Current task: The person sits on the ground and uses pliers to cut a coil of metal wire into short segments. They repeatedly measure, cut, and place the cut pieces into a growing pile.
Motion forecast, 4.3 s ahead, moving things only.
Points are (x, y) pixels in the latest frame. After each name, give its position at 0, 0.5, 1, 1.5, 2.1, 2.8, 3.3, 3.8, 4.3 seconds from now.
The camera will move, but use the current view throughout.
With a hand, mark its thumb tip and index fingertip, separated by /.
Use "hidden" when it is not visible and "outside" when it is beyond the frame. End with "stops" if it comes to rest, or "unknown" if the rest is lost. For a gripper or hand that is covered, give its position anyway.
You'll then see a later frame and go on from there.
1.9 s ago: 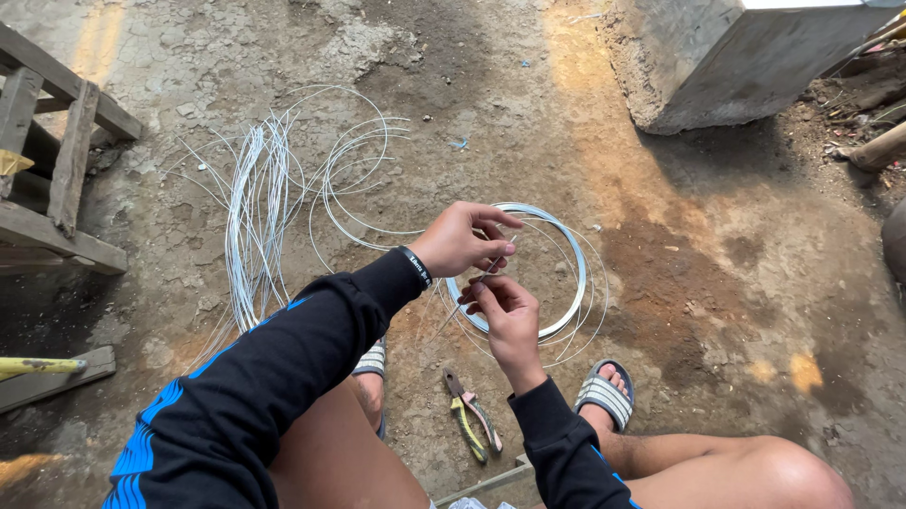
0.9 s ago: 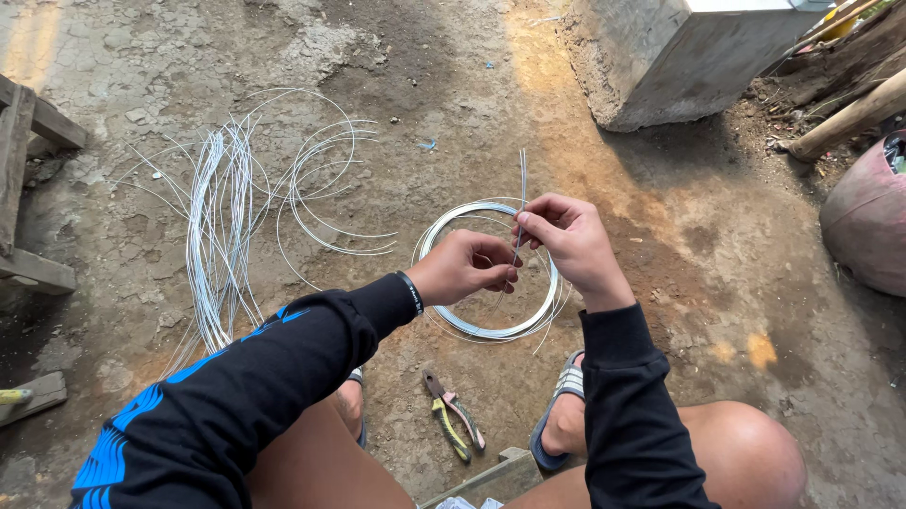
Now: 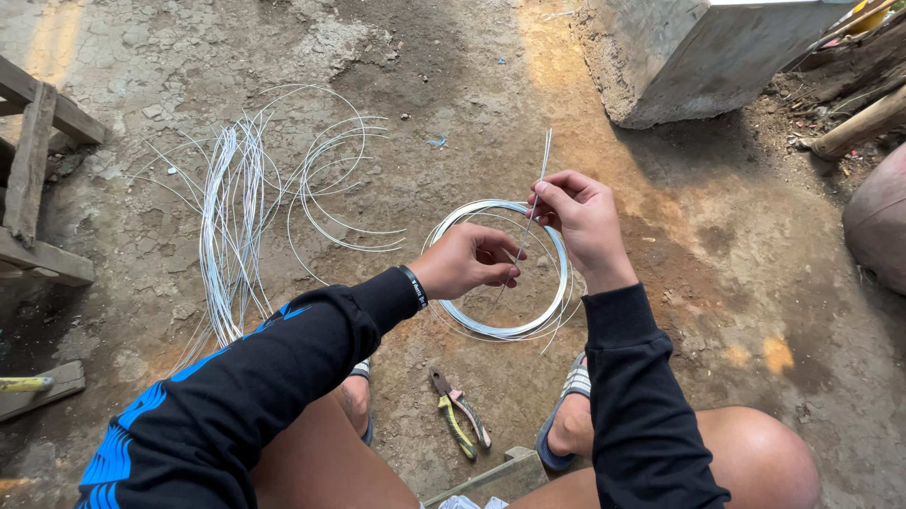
thin silver wire strand: (534, 209) (524, 201) (479, 180) (478, 205) (542, 212) (535, 213) (496, 195) (491, 201) (546, 223)
left hand: (512, 271)/(522, 262) (506, 252)/(516, 244) (479, 200)/(484, 190) (477, 206)/(482, 199) (506, 277)/(510, 270) (509, 266)/(507, 270) (491, 217)/(490, 219) (485, 208)/(487, 209) (496, 265)/(501, 261)
right hand: (543, 186)/(535, 187) (544, 182)/(529, 178) (472, 265)/(465, 249) (472, 266)/(465, 262) (540, 227)/(533, 220) (533, 229)/(520, 221) (468, 274)/(463, 261) (474, 268)/(464, 262) (545, 228)/(538, 222)

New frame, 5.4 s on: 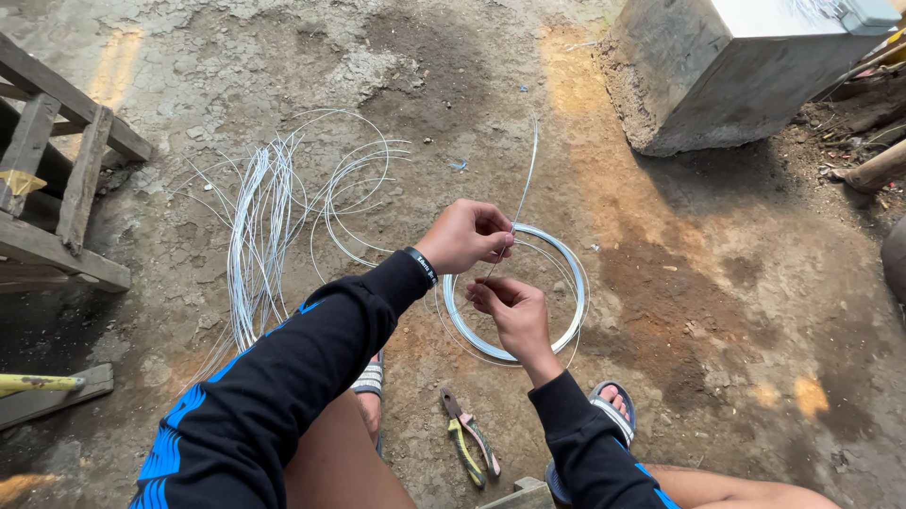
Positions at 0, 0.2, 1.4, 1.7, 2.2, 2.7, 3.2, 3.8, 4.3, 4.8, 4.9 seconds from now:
thin silver wire strand: (515, 219) (514, 226) (573, 249) (570, 251) (552, 277) (501, 323) (493, 315) (521, 260) (509, 259) (508, 253) (512, 247)
left hand: (511, 237)/(510, 238) (508, 239)/(510, 239) (514, 270)/(522, 272) (513, 273)/(518, 275) (502, 283)/(501, 287) (492, 334)/(489, 335) (481, 319)/(487, 317) (513, 256)/(509, 250) (512, 257)/(506, 257) (510, 249)/(512, 254) (508, 248)/(510, 255)
right hand: (481, 288)/(473, 283) (480, 292)/(471, 288) (582, 247)/(572, 242) (585, 246)/(575, 241) (576, 282)/(567, 295) (497, 332)/(503, 337) (494, 325)/(493, 331) (521, 273)/(515, 270) (498, 283)/(492, 281) (489, 282)/(482, 278) (488, 278)/(480, 272)

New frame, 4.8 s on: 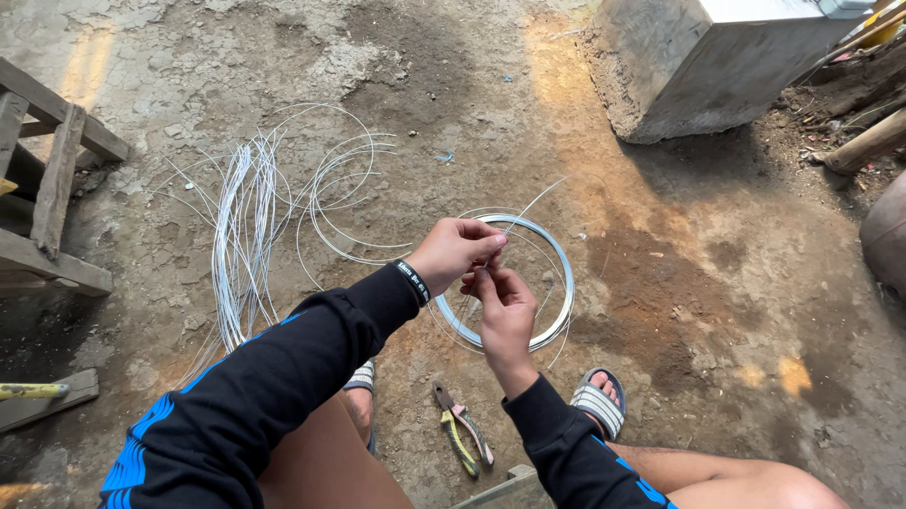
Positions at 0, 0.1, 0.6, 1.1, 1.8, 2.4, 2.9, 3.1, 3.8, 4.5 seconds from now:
pliers with yellow and pink handles: (459, 426) (459, 426) (459, 426) (448, 415) (516, 344) (516, 264) (512, 257) (514, 253) (523, 259) (520, 262)
thin silver wire strand: (498, 243) (502, 236) (491, 231) (491, 243) (503, 252) (506, 247) (509, 251) (514, 252) (522, 252) (523, 253)
left hand: (500, 238)/(503, 244) (499, 238)/(500, 245) (486, 238)/(490, 242) (487, 246)/(489, 253) (497, 253)/(498, 260) (501, 253)/(504, 260) (503, 255)/(506, 260) (509, 257)/(510, 262) (517, 257)/(522, 262) (517, 259)/(521, 263)
right hand: (481, 272)/(472, 269) (479, 268)/(470, 262) (475, 413)/(503, 418) (448, 443)/(471, 412) (561, 382)/(527, 368) (575, 321)/(550, 302) (564, 316)/(542, 298) (562, 312)/(541, 293) (565, 313)/(547, 297) (550, 309)/(543, 305)

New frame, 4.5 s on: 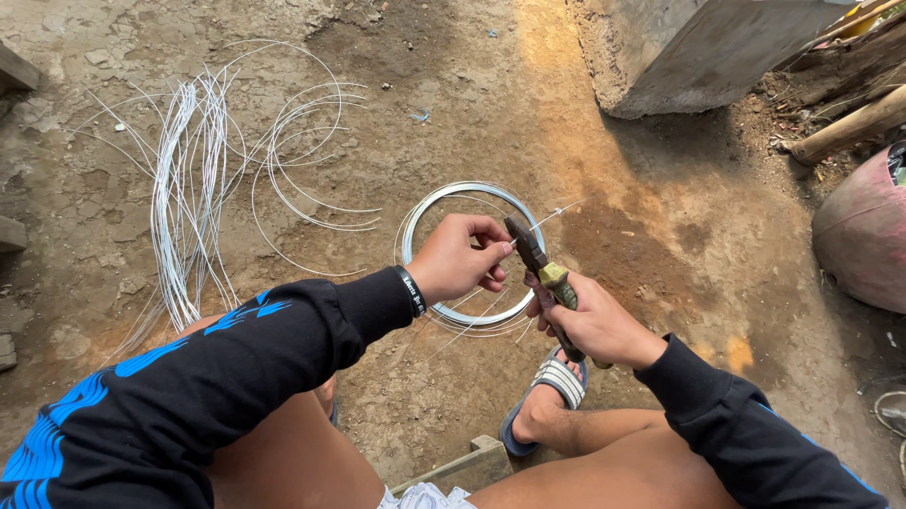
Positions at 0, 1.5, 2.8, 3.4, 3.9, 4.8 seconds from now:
left hand: (510, 247)/(513, 251) (511, 252)/(512, 255) (506, 262)/(507, 268) (501, 263)/(501, 270) (498, 265)/(495, 272) (496, 284)/(483, 284)
right hand: (541, 302)/(533, 297) (533, 296)/(531, 295) (532, 305)/(538, 312) (521, 320)/(540, 320) (531, 310)/(540, 305) (539, 307)/(548, 301)

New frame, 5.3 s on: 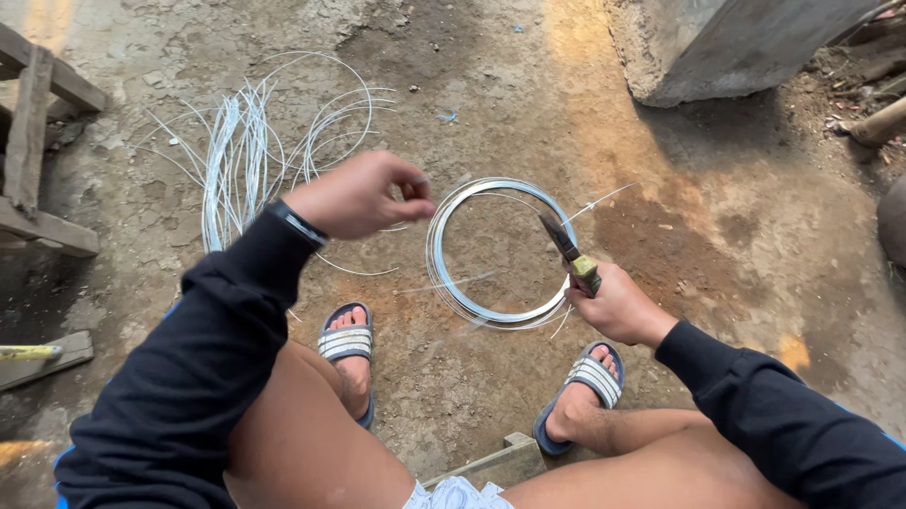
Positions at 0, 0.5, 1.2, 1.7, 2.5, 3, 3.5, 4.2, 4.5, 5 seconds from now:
pliers with yellow and pink handles: (579, 264) (583, 264) (548, 290) (538, 301) (565, 272) (561, 271) (572, 262) (524, 252) (517, 244) (513, 243)
thin silver wire strand: (573, 216) (575, 218) (542, 237) (539, 226) (528, 222) (527, 227) (526, 208) (476, 185) (454, 228) (453, 205)
thin silver wire piece: (425, 247) (349, 86) (365, 108) stops
left hand: (433, 212)/(425, 212) outside/(240, 9) (527, 241)/(515, 237) (523, 243)/(522, 243) (512, 238)/(511, 237) (511, 243)/(511, 241) (524, 219)/(503, 216) (452, 218)/(455, 214) (441, 226)/(436, 226) (443, 211)/(443, 209)
right hand: (569, 295)/(584, 291) (569, 296)/(581, 293) (551, 313)/(558, 307) (549, 334)/(535, 322) (563, 299)/(554, 283) (563, 300)/(553, 288) (572, 287)/(564, 274) (515, 253)/(526, 252) (512, 253)/(525, 246) (503, 252)/(527, 246)

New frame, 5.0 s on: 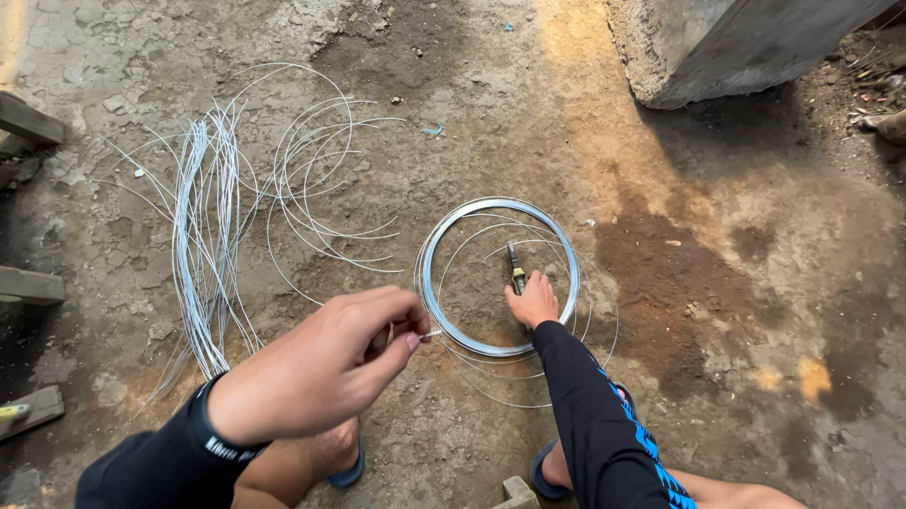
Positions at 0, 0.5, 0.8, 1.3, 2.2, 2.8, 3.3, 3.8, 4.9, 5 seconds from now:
pliers with yellow and pink handles: (517, 274) (540, 289) stops
thin silver wire strand: (430, 334) (467, 278) (436, 202) hidden hidden hidden hidden hidden hidden hidden
bunch of curved silver wires: (280, 177) (280, 177) (280, 177) (280, 177) (280, 177) (280, 177) (266, 214) (266, 198) outside outside
left hand: (418, 346)/(418, 338) (464, 264)/(466, 261) (431, 179)/(440, 173) (456, 225)/(433, 190) (129, 355)/(119, 329) (278, 317)/(271, 301) (290, 265)/(275, 246) (274, 226)/(280, 225) (38, 262)/(77, 276) (42, 269)/(77, 280)
right hand: (506, 289)/(532, 279) (435, 349)/(433, 302) (487, 392)/(484, 383) (788, 335)/(788, 327) (596, 402)/(613, 399) (309, 230)/(324, 217) (288, 238)/(300, 229) (287, 220)/(290, 228) (342, 160)/(351, 165) (338, 155)/(353, 160)

